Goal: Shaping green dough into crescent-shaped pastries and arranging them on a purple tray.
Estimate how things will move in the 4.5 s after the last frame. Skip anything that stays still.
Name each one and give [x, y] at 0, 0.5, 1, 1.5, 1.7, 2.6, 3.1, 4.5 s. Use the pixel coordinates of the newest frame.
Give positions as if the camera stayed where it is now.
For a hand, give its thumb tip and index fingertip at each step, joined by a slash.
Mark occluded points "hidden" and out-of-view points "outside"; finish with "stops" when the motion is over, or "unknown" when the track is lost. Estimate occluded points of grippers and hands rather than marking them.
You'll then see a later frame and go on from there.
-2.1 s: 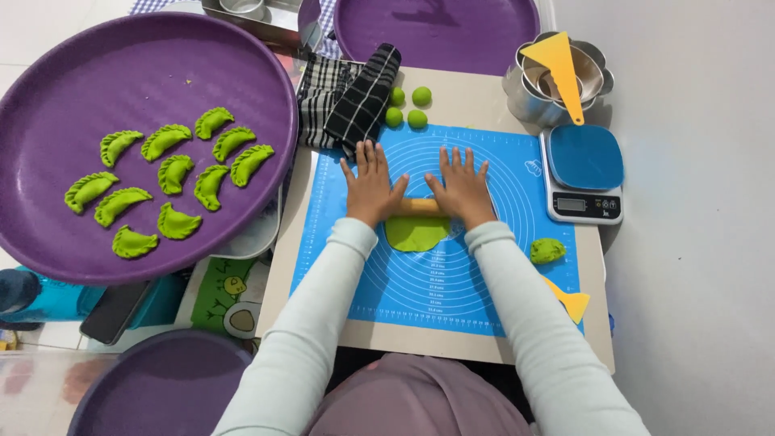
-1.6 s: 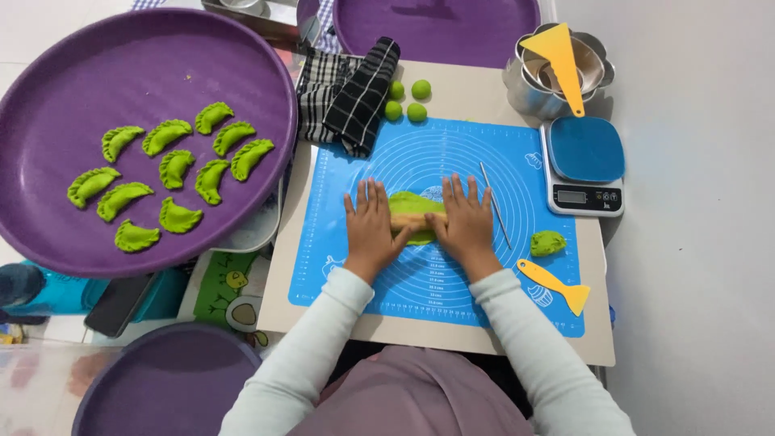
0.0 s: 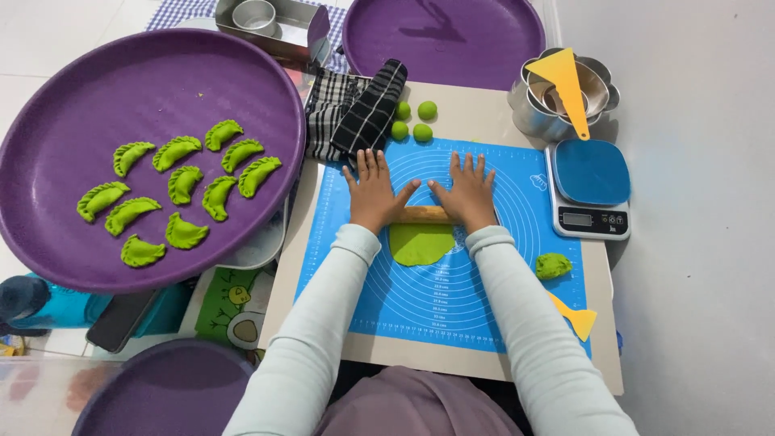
wooden rolling pin: [424, 214] [425, 215] [423, 241] [423, 232] [423, 223] [425, 220] [424, 223] [423, 226]
left hand: [420, 180]/[380, 153] [421, 183]/[380, 151] [431, 263]/[392, 209] [428, 238]/[391, 192] [428, 215]/[388, 174] [427, 206]/[387, 168] [426, 216]/[387, 174] [428, 233]/[389, 181]
right hand: [430, 181]/[456, 156] [431, 182]/[456, 157] [436, 228]/[447, 201] [432, 210]/[447, 187] [429, 197]/[450, 170] [429, 194]/[450, 168] [430, 199]/[449, 172] [430, 204]/[446, 179]

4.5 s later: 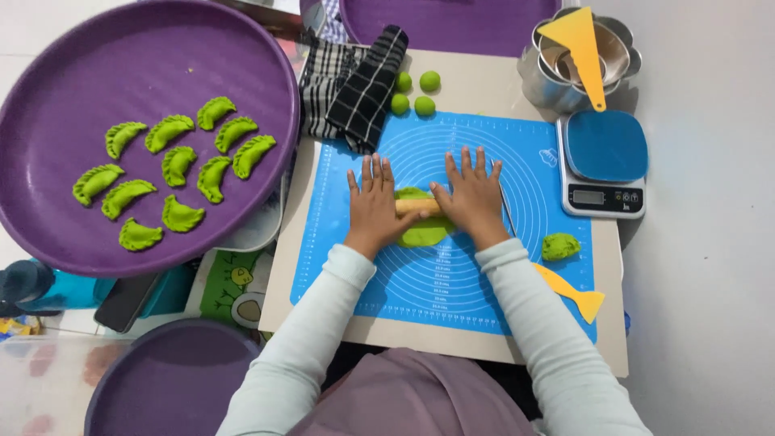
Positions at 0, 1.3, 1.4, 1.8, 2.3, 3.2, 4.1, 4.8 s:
wooden rolling pin: [423, 208] [427, 200] [436, 183] [515, 153] [518, 157] stops
black and white plaid cloth: [350, 91] [350, 91] [350, 91] [350, 91] [350, 91] [351, 92] [367, 92] [369, 96]
left hand: [428, 214]/[388, 161] [412, 189]/[405, 151] [403, 189]/[405, 156] [370, 162]/[379, 148] [336, 156]/[332, 137] [322, 154]/[323, 138] [327, 151]/[328, 136] [327, 150]/[330, 135]
right hand: [431, 184]/[448, 157] [427, 209]/[423, 186] [440, 195]/[447, 181] [507, 160]/[524, 140] [485, 158]/[504, 121] [392, 119]/[375, 99] [372, 144]/[375, 111] [522, 205]/[540, 184]

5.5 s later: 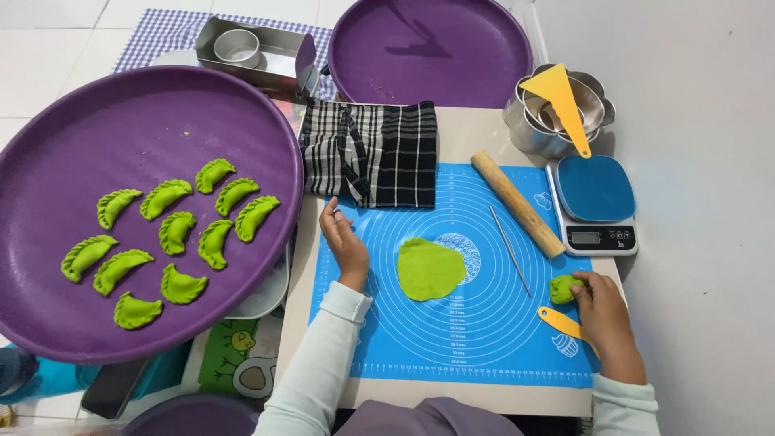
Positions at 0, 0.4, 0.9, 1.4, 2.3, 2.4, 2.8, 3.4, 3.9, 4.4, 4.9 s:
left hand: [335, 215]/[334, 199] [336, 218]/[336, 200] [353, 218]/[376, 210] [350, 217]/[372, 209] [350, 216]/[371, 208] [350, 215]/[371, 207] [350, 215]/[372, 208] [356, 213]/[374, 208] stops
right hand: [577, 286]/[575, 274] [572, 285]/[577, 275] [577, 284]/[571, 279] [593, 309]/[578, 272] [578, 298]/[577, 288] [581, 297]/[577, 287] [585, 304]/[578, 292] [584, 305]/[584, 283] [595, 323]/[583, 290] [593, 318]/[583, 291] [593, 309]/[586, 290]

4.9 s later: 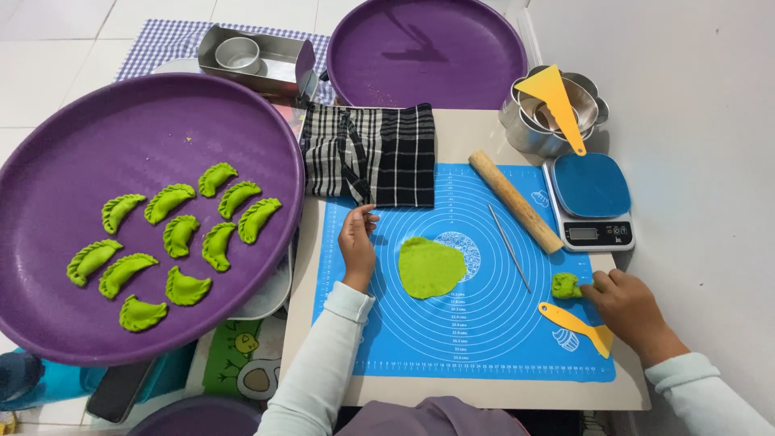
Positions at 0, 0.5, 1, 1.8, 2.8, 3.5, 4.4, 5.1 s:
small green dough piece: hidden [611, 280] [497, 252] [436, 204] hidden [440, 206] stops
left hand: [355, 213]/[372, 208] [357, 214]/[372, 208] [353, 213]/[371, 208] [413, 193]/[421, 188] [415, 197]/[423, 192] [421, 197]/[430, 191] [443, 206]/[445, 191] [443, 207]/[443, 201]
right hand: [591, 305]/[583, 286] [611, 293]/[610, 269] [502, 246]/[491, 251] [441, 207]/[436, 185] [441, 196]/[431, 197] [440, 205]/[437, 193] [439, 204]/[437, 188] [442, 204]/[432, 188]

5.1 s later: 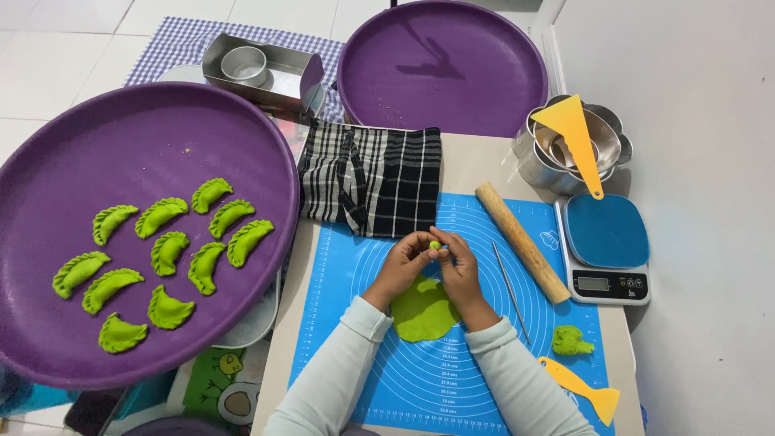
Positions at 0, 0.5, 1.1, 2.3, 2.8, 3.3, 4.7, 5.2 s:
small green dough piece: [435, 246] [430, 246] [441, 249] [434, 248] [428, 245] [432, 247] hidden [412, 237]
left hand: [441, 249]/[443, 241] [433, 243]/[439, 237] [439, 253]/[450, 245] [438, 255]/[446, 239] [430, 245]/[440, 239] [435, 253]/[444, 233] [429, 241]/[440, 246] [413, 232]/[425, 241]
right hand: [441, 247]/[432, 226] [424, 255]/[429, 227] [441, 247]/[432, 238] [437, 245]/[433, 239] [438, 243]/[428, 237] [438, 242]/[436, 233] [432, 245]/[423, 235] [426, 246]/[424, 230]

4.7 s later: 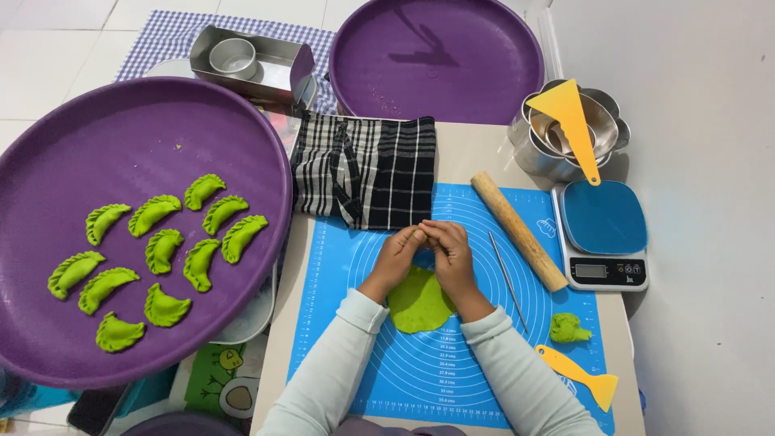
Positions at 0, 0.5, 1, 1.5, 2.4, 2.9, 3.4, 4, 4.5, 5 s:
small green dough piece: hidden [407, 227] [407, 228] [407, 228] [408, 228] [421, 247] [418, 238] [426, 243] [430, 241] [424, 235]
left hand: [425, 231]/[435, 235] [408, 223]/[421, 231] [408, 224]/[420, 229] [399, 221]/[410, 230] [421, 226]/[429, 227] [425, 237]/[437, 240] [432, 236]/[434, 233] [421, 229]/[432, 239] [432, 240]/[437, 238] [427, 232]/[432, 238]

